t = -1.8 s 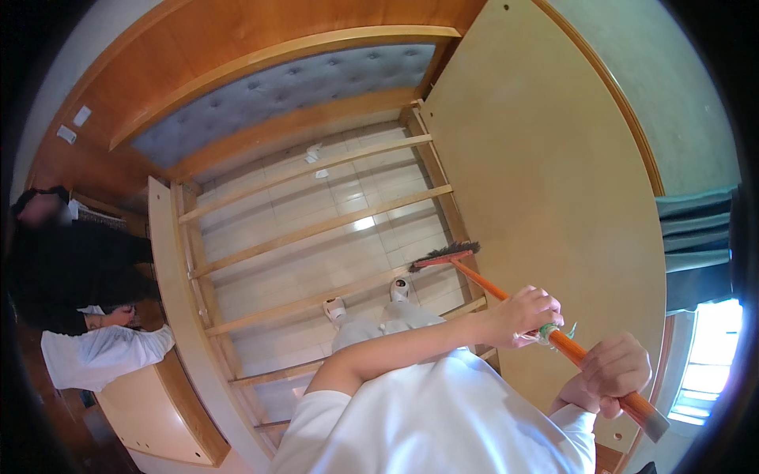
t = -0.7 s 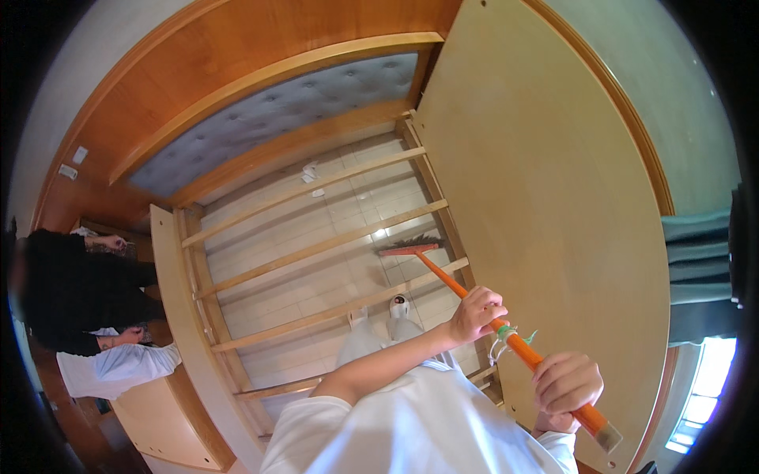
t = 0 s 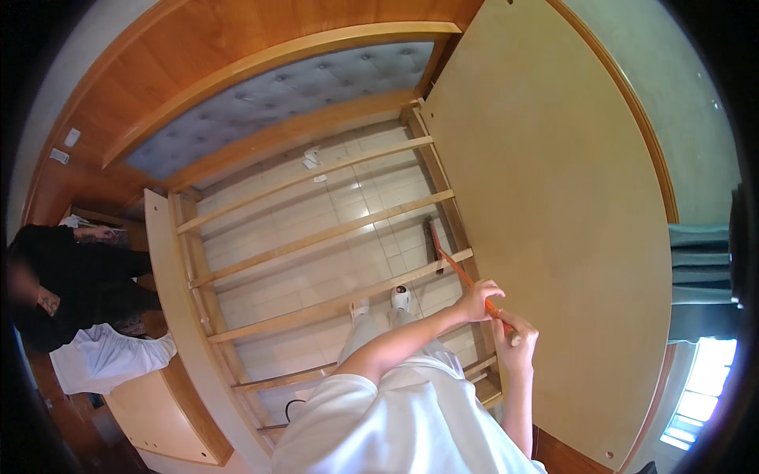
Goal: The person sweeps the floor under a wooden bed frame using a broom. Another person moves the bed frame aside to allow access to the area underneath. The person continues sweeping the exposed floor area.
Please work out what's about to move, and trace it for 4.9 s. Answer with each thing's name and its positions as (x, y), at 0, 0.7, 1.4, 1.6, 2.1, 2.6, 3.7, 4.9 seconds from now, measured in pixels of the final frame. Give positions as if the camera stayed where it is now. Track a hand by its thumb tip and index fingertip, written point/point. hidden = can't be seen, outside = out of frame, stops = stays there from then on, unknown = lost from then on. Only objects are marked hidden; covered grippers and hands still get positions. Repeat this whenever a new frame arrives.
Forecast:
orange-handled broom: (459, 271) (379, 259) (409, 276) (460, 258) (364, 273) (328, 282) (294, 301) (299, 295)
left hand: (502, 310)/(500, 299) (421, 287)/(413, 282) (493, 312)/(471, 308) (512, 299)/(493, 296) (408, 284)/(398, 291) (388, 292)/(390, 288) (351, 309)/(349, 304) (356, 294)/(350, 302)
right hand: (499, 322)/(503, 315) (430, 289)/(425, 284) (527, 329)/(515, 332) (526, 319)/(516, 317) (421, 310)/(411, 309) (421, 296)/(407, 299) (378, 308)/(367, 312) (363, 318)/(355, 316)

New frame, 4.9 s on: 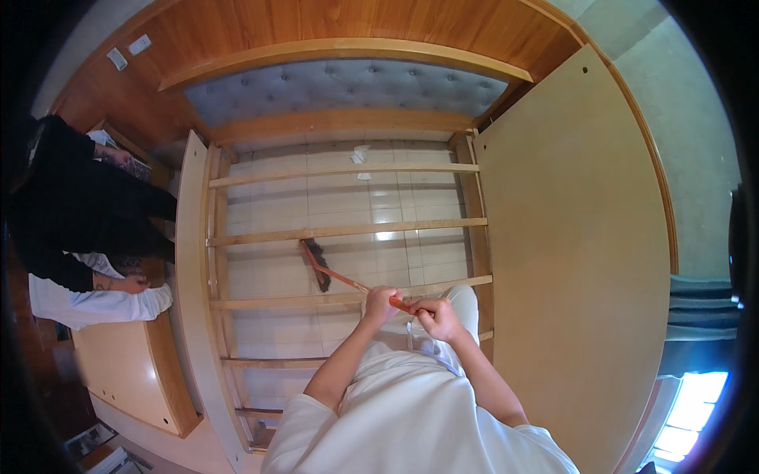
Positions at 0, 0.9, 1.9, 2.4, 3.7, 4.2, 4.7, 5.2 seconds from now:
orange-handled broom: (351, 282) (358, 276) (365, 234) (366, 226) (503, 155) (503, 168) (469, 170) (424, 175)
crumpled white tissue: (359, 154) (359, 154) (359, 154) (359, 154) (359, 154) (359, 154) (359, 154) (373, 142)
left hand: (401, 294)/(393, 300) (397, 278)/(393, 271) (377, 254)/(371, 250) (384, 232)/(378, 229) (554, 188)/(552, 171) (533, 203)/(531, 199) (481, 202)/(476, 201) (440, 206)/(434, 209)
right hand: (422, 312)/(413, 310) (419, 295)/(412, 295) (422, 239)/(419, 239) (416, 201)/(409, 203) (640, 166)/(637, 169) (585, 197)/(580, 191) (494, 206)/(490, 205) (475, 200)/(474, 200)

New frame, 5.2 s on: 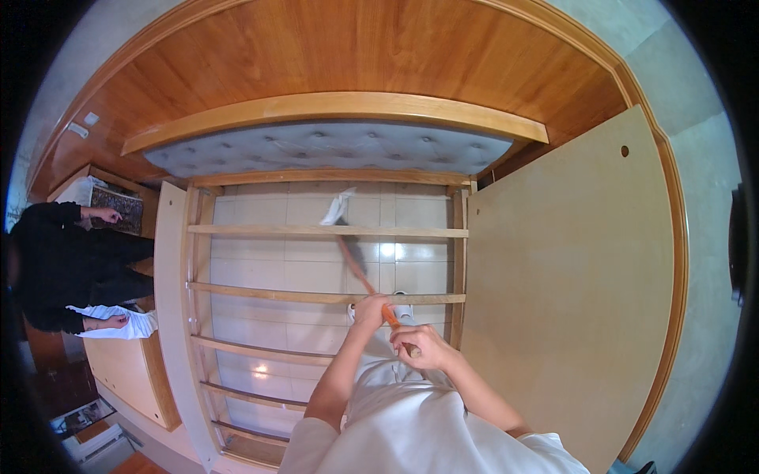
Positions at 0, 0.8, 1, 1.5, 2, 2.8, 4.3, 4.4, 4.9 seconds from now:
orange-handled broom: (366, 284) (457, 273) (406, 275) (333, 274) (454, 270) (345, 289) (474, 281) (470, 275) (337, 273)
crumpled white tissue: (338, 207) (309, 211) (309, 211) (271, 204) (249, 213) stops
left hand: (391, 308)/(384, 310) (476, 306)/(476, 302) (435, 306)/(435, 302) (364, 302)/(364, 298) (482, 311)/(475, 308) (395, 320)/(397, 313) (496, 321)/(494, 316) (488, 314)/(485, 309) (373, 304)/(369, 302)
right hand: (401, 349)/(401, 348) (488, 338)/(483, 322) (467, 331)/(458, 320) (396, 324)/(386, 309) (488, 342)/(486, 328) (435, 342)/(425, 333) (521, 351)/(516, 339) (502, 333)/(496, 323) (399, 318)/(393, 309)

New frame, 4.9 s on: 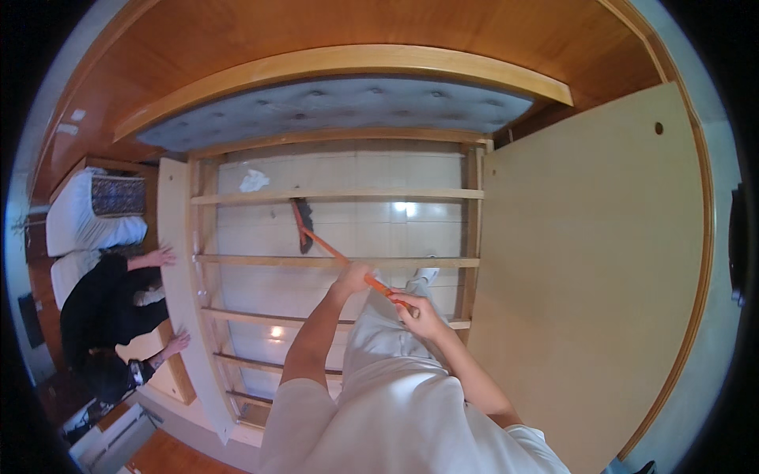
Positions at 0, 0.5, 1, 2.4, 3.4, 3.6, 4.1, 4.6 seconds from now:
orange-handled broom: (336, 254) (471, 246) (366, 248) (286, 262) (263, 236) (266, 239) (283, 247) (442, 266)
left hand: (376, 280)/(372, 277) (510, 288)/(500, 287) (411, 272)/(411, 269) (336, 251)/(332, 258) (321, 217)/(317, 217) (309, 225)/(307, 227) (346, 231)/(343, 216) (486, 280)/(489, 276)
right hand: (399, 309)/(392, 299) (525, 331)/(522, 322) (439, 294)/(432, 290) (342, 277)/(335, 277) (324, 259)/(315, 257) (307, 266)/(301, 265) (363, 263)/(357, 262) (492, 300)/(492, 296)

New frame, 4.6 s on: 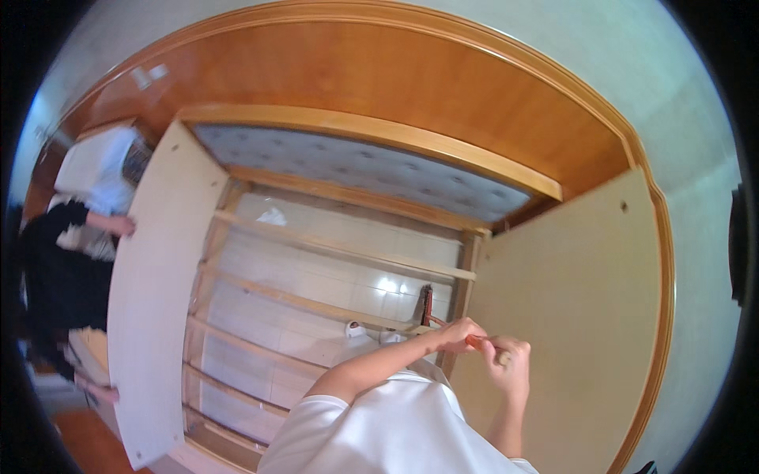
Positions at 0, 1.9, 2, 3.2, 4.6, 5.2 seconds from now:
orange-handled broom: (442, 324) (472, 263) (470, 261) (421, 295) (480, 255) (326, 232)
left hand: (476, 347)/(479, 344) (493, 317)/(502, 298) (481, 309)/(488, 284) (362, 313)/(369, 320) (493, 293)/(495, 291) (353, 264)/(356, 262)
right hand: (484, 345)/(484, 343) (528, 378)/(529, 365) (517, 353)/(518, 340) (389, 350)/(387, 335) (519, 297)/(513, 295) (382, 254)/(378, 256)

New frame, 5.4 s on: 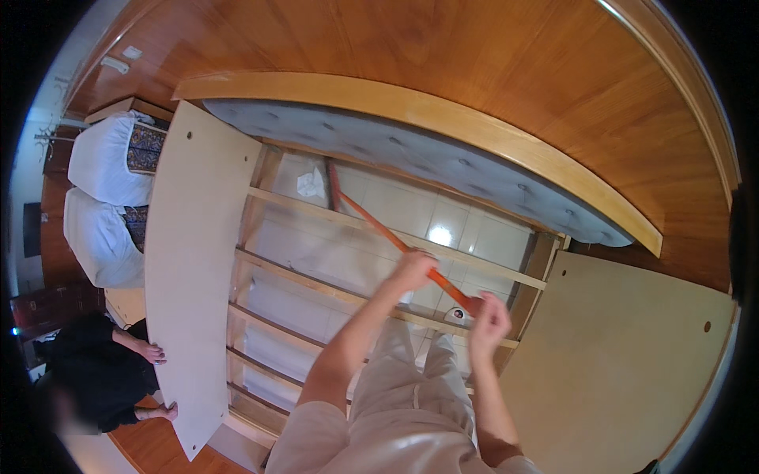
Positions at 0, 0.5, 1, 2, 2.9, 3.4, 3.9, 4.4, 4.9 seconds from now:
orange-handled broom: (390, 236) (535, 285) (448, 264) (495, 285) (506, 313) (462, 273) (362, 244) (534, 325) (553, 296)
crumpled white tissue: (311, 182) (292, 189) stops
left hand: (431, 276)/(435, 274) (547, 342)/(549, 340) (471, 300)/(475, 297) (504, 324)/(505, 323) (534, 365)/(538, 364) (480, 317)/(481, 315) (410, 272)/(411, 272) (566, 359)/(572, 356) (551, 340)/(550, 325)
right hand: (492, 302)/(485, 297) (588, 380)/(581, 376) (509, 325)/(502, 322) (533, 354)/(527, 350) (597, 420)/(591, 411) (507, 352)/(499, 348) (457, 294)/(451, 292) (617, 416)/(613, 407) (589, 390)/(585, 383)

